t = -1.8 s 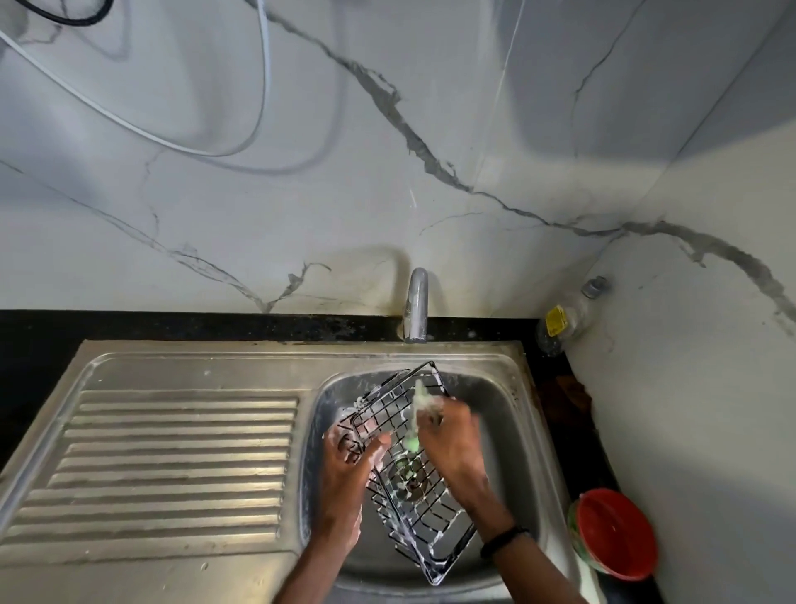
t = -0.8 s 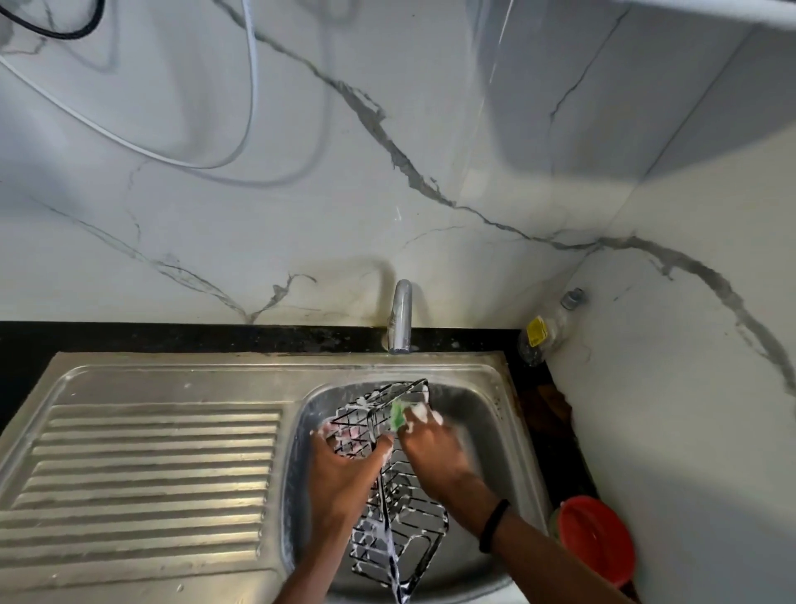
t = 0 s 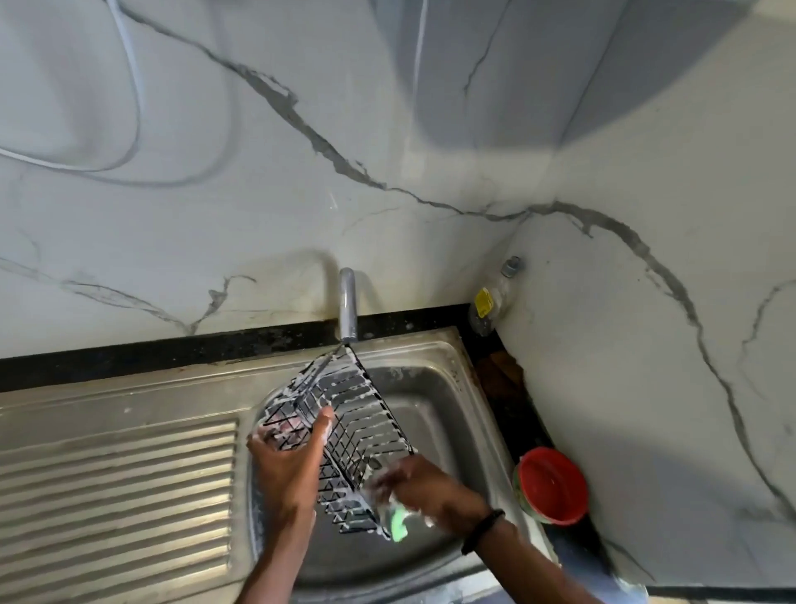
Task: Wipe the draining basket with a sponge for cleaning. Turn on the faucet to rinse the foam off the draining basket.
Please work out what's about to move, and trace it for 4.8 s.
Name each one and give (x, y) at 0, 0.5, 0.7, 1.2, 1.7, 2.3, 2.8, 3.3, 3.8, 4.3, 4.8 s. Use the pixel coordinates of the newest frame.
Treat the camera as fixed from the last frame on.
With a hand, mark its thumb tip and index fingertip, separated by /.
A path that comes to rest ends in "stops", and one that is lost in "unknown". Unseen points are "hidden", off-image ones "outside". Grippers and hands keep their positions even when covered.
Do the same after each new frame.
black wire draining basket: (338, 436) (355, 449) (343, 448) (324, 465) (318, 461) (308, 461) (303, 463) (319, 468) (315, 472) (316, 478) (316, 483)
green sponge: (393, 513) (567, 462) (548, 469) hidden hidden hidden hidden hidden hidden hidden hidden
left hand: (328, 404)/(268, 426) (329, 414)/(279, 447) (313, 421)/(263, 456) (295, 441)/(256, 475) (288, 426)/(249, 465) (278, 431)/(233, 476) (274, 431)/(231, 474) (290, 433)/(260, 466) (292, 434)/(240, 471) (291, 453)/(235, 488) (294, 449)/(232, 495)
right hand: (397, 498)/(369, 496) (560, 478)/(559, 464) (541, 480)/(538, 476) (335, 382)/(352, 388) (287, 341)/(319, 335) (295, 355)/(328, 339) (272, 360)/(300, 354) (330, 374)/(328, 379) (341, 385)/(325, 385) (316, 374)/(327, 375) (338, 368)/(334, 359)

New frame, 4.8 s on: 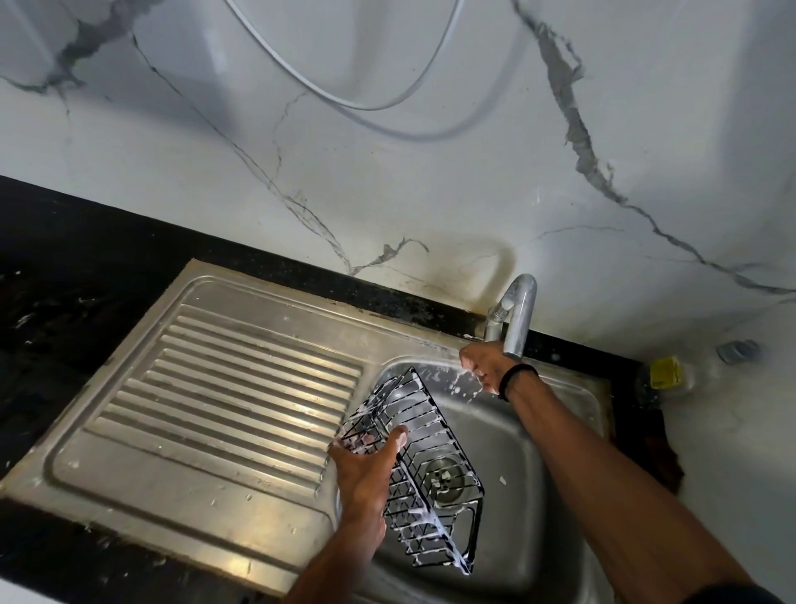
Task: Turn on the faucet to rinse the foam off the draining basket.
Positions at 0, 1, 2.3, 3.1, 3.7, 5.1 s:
black wire draining basket: (414, 471) (417, 469) (415, 469) (443, 467) (465, 441) (513, 448)
left hand: (408, 430)/(339, 436) (408, 422)/(335, 435) (407, 431)/(336, 444) (413, 420)/(386, 440) (436, 381)/(419, 412) (508, 357)/(521, 367)
right hand: (471, 368)/(473, 360) (477, 382)/(463, 365) (485, 381)/(472, 359) (508, 421)/(498, 435) (512, 446)/(508, 455) (531, 404)/(528, 413)

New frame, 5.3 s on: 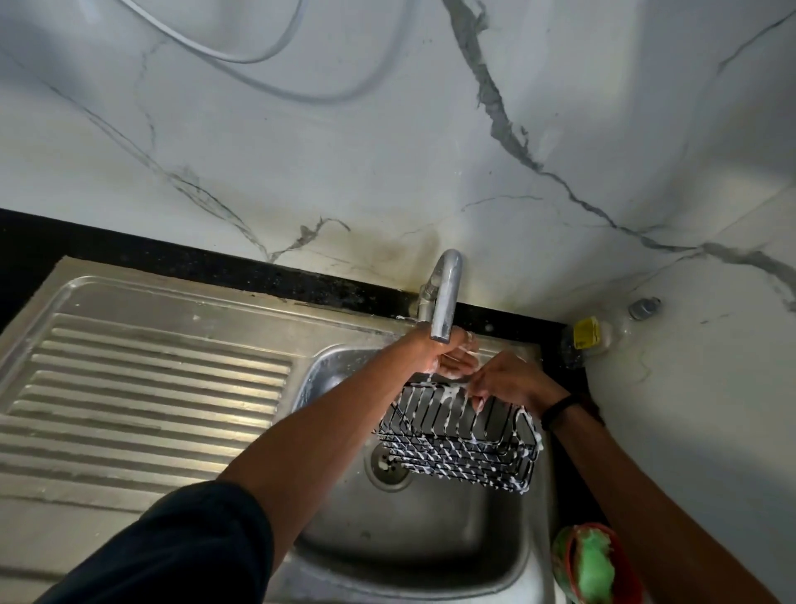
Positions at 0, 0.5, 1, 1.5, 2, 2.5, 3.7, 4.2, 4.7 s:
black wire draining basket: (458, 436) (461, 447) (464, 454) (457, 453) (459, 451) (441, 410) (445, 395) (443, 399) (400, 397)
left hand: (467, 343)/(470, 353) (459, 337)/(463, 358) (409, 336)/(421, 342) (378, 330)/(408, 329) (417, 340)/(428, 340) (404, 319)/(403, 300) (446, 355)/(411, 332) (433, 338)/(432, 342) (365, 343)/(351, 382)
right hand: (480, 393)/(481, 403) (480, 405)/(477, 413) (479, 414)/(476, 420) (475, 411)/(472, 422) (470, 407)/(466, 415) (441, 365)/(439, 368) (467, 336)/(472, 359) (469, 342)/(475, 366) (407, 318)/(428, 341)

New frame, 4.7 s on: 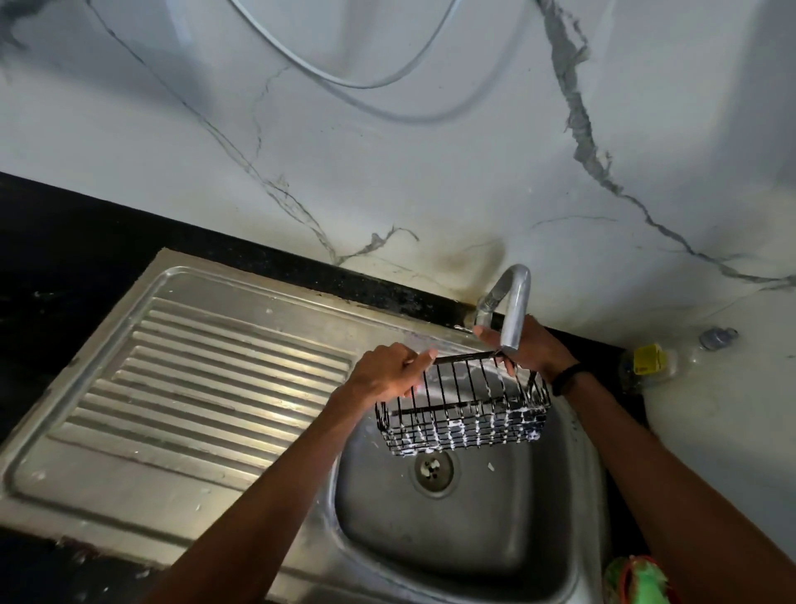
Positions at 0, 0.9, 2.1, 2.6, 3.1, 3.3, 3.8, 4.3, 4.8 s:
black wire draining basket: (460, 402) (451, 426) (439, 438) (428, 433) (456, 425) (463, 433) (454, 428) (446, 438) (459, 437)
left hand: (429, 347)/(412, 383) (435, 380)/(447, 411) (390, 396)/(417, 424) (373, 391)/(401, 423) (392, 380)/(412, 417) (403, 374)/(421, 411) (408, 378)/(417, 377) (402, 381)/(400, 383) (409, 366)/(425, 379)
right hand: (472, 327)/(490, 351) (452, 378)/(478, 338) (485, 334)/(474, 336) (467, 338)/(464, 324) (498, 357)/(471, 389) (507, 363)/(487, 398) (507, 364)/(480, 377) (500, 374)/(478, 384) (505, 371)/(494, 380)

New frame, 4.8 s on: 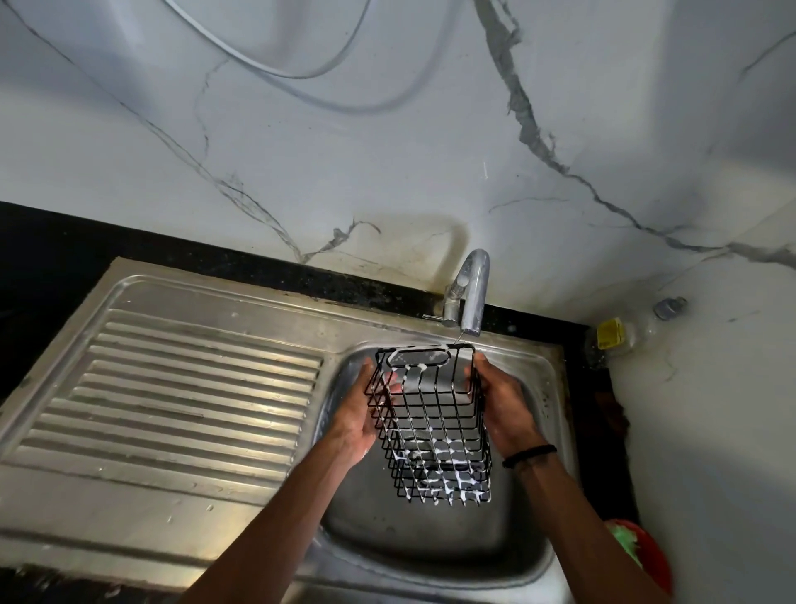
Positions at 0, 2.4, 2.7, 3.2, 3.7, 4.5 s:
black wire draining basket: (430, 423) (459, 402) (440, 405) (424, 409) (427, 389) (401, 390)
left hand: (377, 358)/(395, 370) (453, 315)/(442, 341) (433, 329)/(413, 364) (417, 336)/(419, 364) (401, 343)/(419, 370) (340, 369)/(376, 389)
right hand: (471, 355)/(462, 365) (510, 336)/(474, 356) (467, 324)/(467, 342) (429, 328)/(422, 337) (434, 312)/(432, 331) (438, 331)/(429, 359)

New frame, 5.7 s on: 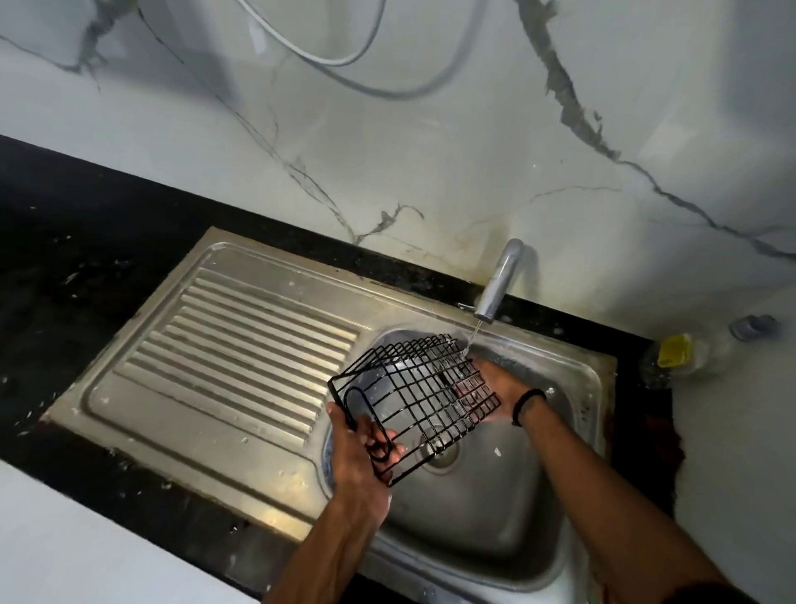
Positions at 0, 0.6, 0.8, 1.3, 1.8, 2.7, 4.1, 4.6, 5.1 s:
black wire draining basket: (414, 402) (408, 386) (419, 386) (435, 369) (440, 388) (440, 383) (473, 398) (457, 406) (465, 395)
left hand: (339, 397)/(376, 418) (327, 399)/(365, 414) (326, 378)/(374, 388) (361, 339)/(379, 346) (362, 358)/(381, 365) (376, 346)/(370, 353) (444, 338)/(431, 305) (485, 353)/(443, 329) (455, 428)/(463, 324)
right hand: (465, 366)/(468, 382) (452, 298)/(456, 316) (477, 317)/(478, 337) (494, 306)/(474, 332) (494, 324)/(487, 334) (497, 316)/(487, 342) (440, 302)/(447, 340) (519, 352)/(490, 356) (537, 368)/(496, 383)

